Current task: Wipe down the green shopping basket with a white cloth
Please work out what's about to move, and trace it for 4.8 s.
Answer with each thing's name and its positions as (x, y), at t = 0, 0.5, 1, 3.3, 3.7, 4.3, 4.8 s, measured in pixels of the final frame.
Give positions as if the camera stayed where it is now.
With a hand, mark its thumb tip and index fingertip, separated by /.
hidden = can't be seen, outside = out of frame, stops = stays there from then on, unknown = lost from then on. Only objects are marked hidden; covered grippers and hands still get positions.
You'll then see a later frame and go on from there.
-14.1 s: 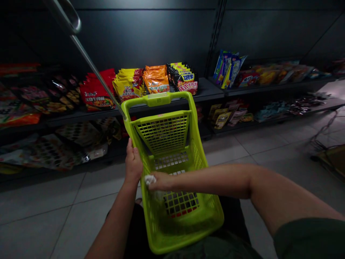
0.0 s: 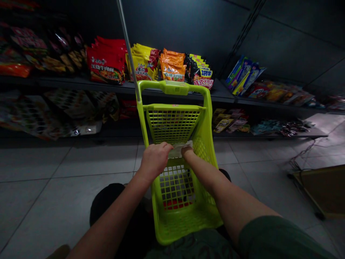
white cloth: (180, 150) (179, 173) (178, 211) (193, 193) (173, 79) (165, 57) (165, 72)
green mesh basket lid: (172, 125) (172, 125) (172, 125) (195, 120) (197, 42) (185, 51) (187, 51)
left hand: (166, 151)/(172, 148) (167, 154)/(171, 153) (164, 155)/(169, 154) (130, 94)/(142, 95) unknown

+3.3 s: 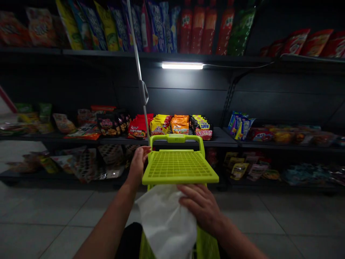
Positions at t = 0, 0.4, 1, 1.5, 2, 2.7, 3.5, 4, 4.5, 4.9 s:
white cloth: (167, 219) (165, 144) (167, 129) (169, 134) (176, 160) (171, 134) (155, 121) (184, 114) (175, 132) (166, 149)
green mesh basket lid: (180, 166) (176, 128) (175, 128) (173, 130) stops
right hand: (186, 206)/(180, 202) (175, 137)/(172, 134) (176, 123)/(172, 122) (175, 134)/(173, 131) (182, 161)/(178, 159) (176, 137)/(173, 135) (157, 129)/(154, 126) (186, 122)/(184, 120) unknown

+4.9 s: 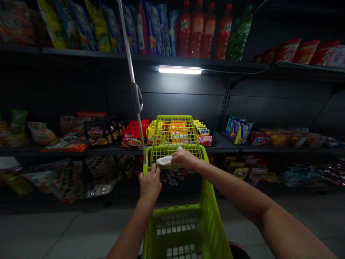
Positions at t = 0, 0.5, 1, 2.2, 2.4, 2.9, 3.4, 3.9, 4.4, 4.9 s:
white cloth: (168, 160) (184, 154) hidden (192, 149) (185, 154) (171, 149) (163, 143) (195, 139) (198, 147) (206, 166)
green mesh basket lid: (175, 140) (175, 140) (175, 140) (175, 140) (175, 140) (175, 140) (175, 140) (175, 140) (175, 140) (182, 147)
left hand: (157, 176)/(160, 166) (158, 175)/(161, 163) (161, 174)/(163, 164) (163, 174)/(165, 162) (163, 174)/(165, 162) (161, 175)/(163, 163) (161, 174)/(163, 162) (160, 174)/(163, 162) (160, 175)/(163, 163) (164, 188)/(151, 181)
right hand: (174, 159)/(171, 160) (191, 157)/(187, 158) unknown

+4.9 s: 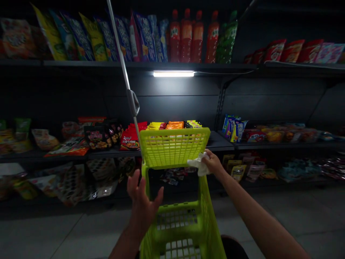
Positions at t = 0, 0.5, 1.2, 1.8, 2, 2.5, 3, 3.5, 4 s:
white cloth: (199, 164) (212, 175) (166, 170) (190, 163) (192, 162) (158, 171) (157, 175) (148, 185) (181, 166)
green mesh basket lid: (174, 147) (179, 204) (177, 204) (178, 204) (179, 203) (176, 204) (177, 205) (175, 205) (176, 203)
left hand: (158, 185)/(143, 177) (166, 243)/(176, 239) (162, 247)/(173, 248) (161, 249)/(174, 247) (162, 246)/(175, 245) (162, 246)/(173, 246) (166, 247)/(174, 246) (165, 246)/(173, 245) (160, 248)/(173, 247)
right hand: (201, 159)/(198, 152) (216, 177)/(212, 166) (167, 174)/(162, 169) (191, 166)/(187, 164) (194, 168)/(193, 166) (153, 182)/(150, 179) (152, 177)/(151, 177) (147, 195)/(142, 193) (181, 175)/(180, 172)

